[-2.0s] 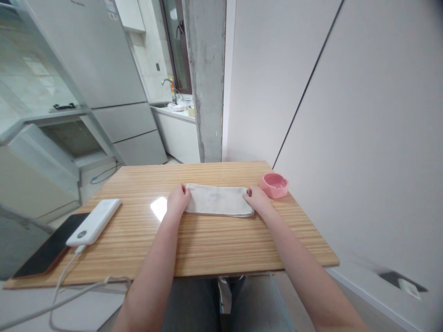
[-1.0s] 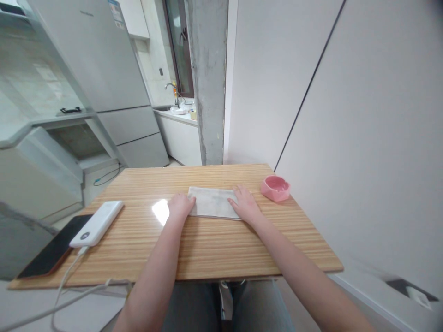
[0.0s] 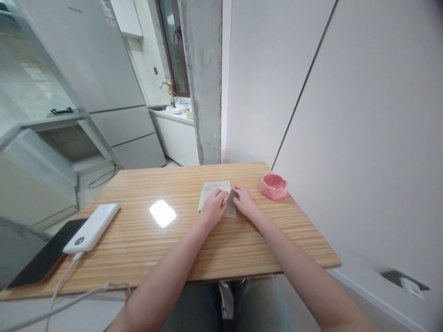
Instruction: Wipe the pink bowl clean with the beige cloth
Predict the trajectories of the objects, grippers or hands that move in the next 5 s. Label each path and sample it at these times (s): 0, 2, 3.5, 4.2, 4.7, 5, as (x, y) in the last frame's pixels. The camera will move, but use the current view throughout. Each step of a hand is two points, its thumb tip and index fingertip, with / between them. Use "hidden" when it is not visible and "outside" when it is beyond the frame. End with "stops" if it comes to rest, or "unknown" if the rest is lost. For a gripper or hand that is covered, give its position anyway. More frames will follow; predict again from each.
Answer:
beige cloth: (216, 195) (291, 225) (291, 225) (279, 223) (186, 240) (139, 246)
pink bowl: (273, 186) (273, 186) (219, 194) (142, 198) stops
left hand: (223, 202)/(228, 197) (216, 208)/(219, 205) (221, 213)/(220, 213) (150, 207)/(144, 208) (154, 208)/(152, 197) (163, 246)/(164, 229)
right hand: (234, 198)/(231, 190) (215, 206)/(204, 198) (224, 212)/(216, 210) (286, 222)/(284, 213) (195, 246)/(194, 230) (191, 221)/(187, 214)

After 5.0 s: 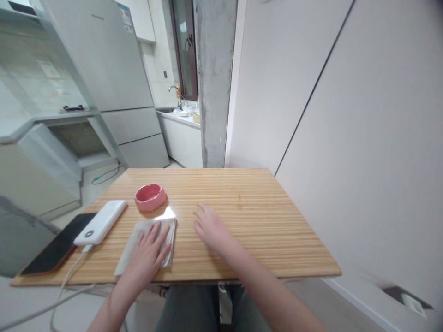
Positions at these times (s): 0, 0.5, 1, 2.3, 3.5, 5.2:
beige cloth: (147, 243) (122, 242) (122, 242) (122, 242) (122, 242) (246, 177)
pink bowl: (150, 197) (150, 197) (150, 197) (151, 197) (223, 204) (222, 204)
left hand: (167, 245)/(168, 228) (172, 222)/(173, 211) (224, 215)/(226, 213) (164, 195)/(158, 194) (217, 211)/(224, 203) (211, 194)/(208, 191)
right hand: (196, 222)/(192, 214) (229, 203)/(224, 198) (223, 210)/(216, 207) (232, 195)/(230, 191) (231, 197)/(225, 195) (243, 185)/(240, 180)

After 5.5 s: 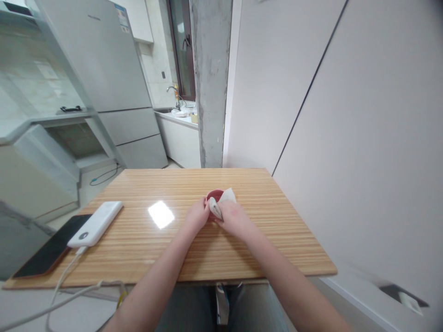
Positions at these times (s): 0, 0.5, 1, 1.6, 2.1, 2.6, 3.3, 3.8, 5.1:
pink bowl: (217, 201) (214, 186) (209, 187) (211, 189) (208, 189) (215, 186) (207, 189) stops
left hand: (210, 200)/(209, 203) (210, 188)/(203, 178) (212, 190)/(197, 179) (214, 193)/(200, 181) (212, 192)/(195, 179) (217, 194)/(202, 179) (211, 193)/(203, 180) stops
right hand: (216, 219)/(213, 211) (218, 205)/(209, 197) (213, 203)/(209, 200) (215, 203)/(212, 202) (215, 205)/(211, 201) (216, 202)/(213, 198) (214, 205)/(211, 201) stops

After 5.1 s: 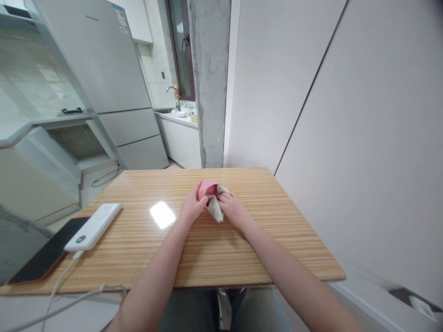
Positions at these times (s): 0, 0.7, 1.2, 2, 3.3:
beige cloth: (217, 205) (223, 200) (220, 204) (219, 204) (242, 183)
pink bowl: (208, 191) (217, 186) (215, 188) (212, 190) (211, 195)
left hand: (208, 195)/(203, 181) (217, 194)/(201, 181) unknown
right hand: (216, 206)/(213, 203) (217, 203)/(214, 198) (215, 205)/(212, 202) (216, 205)/(214, 202) (235, 193)/(235, 180)

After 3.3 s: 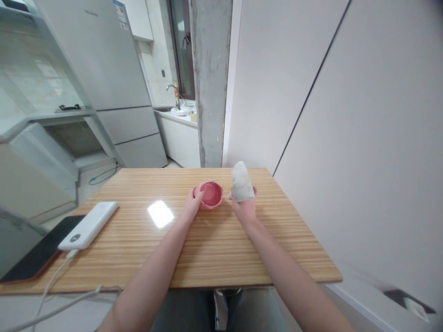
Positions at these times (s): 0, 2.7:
beige cloth: (241, 183) (213, 197)
right hand: (233, 193)/(233, 179) (216, 206)/(208, 194)

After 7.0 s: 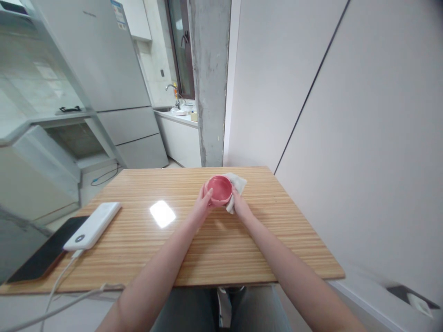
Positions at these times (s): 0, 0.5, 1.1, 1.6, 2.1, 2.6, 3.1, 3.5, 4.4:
beige cloth: (235, 189) (236, 191) (236, 194) (231, 206) (236, 200) (239, 194) (226, 206) stops
pink bowl: hidden (213, 189) (219, 190) (217, 194) (219, 199) (221, 200) (210, 188) (249, 185) (275, 189)

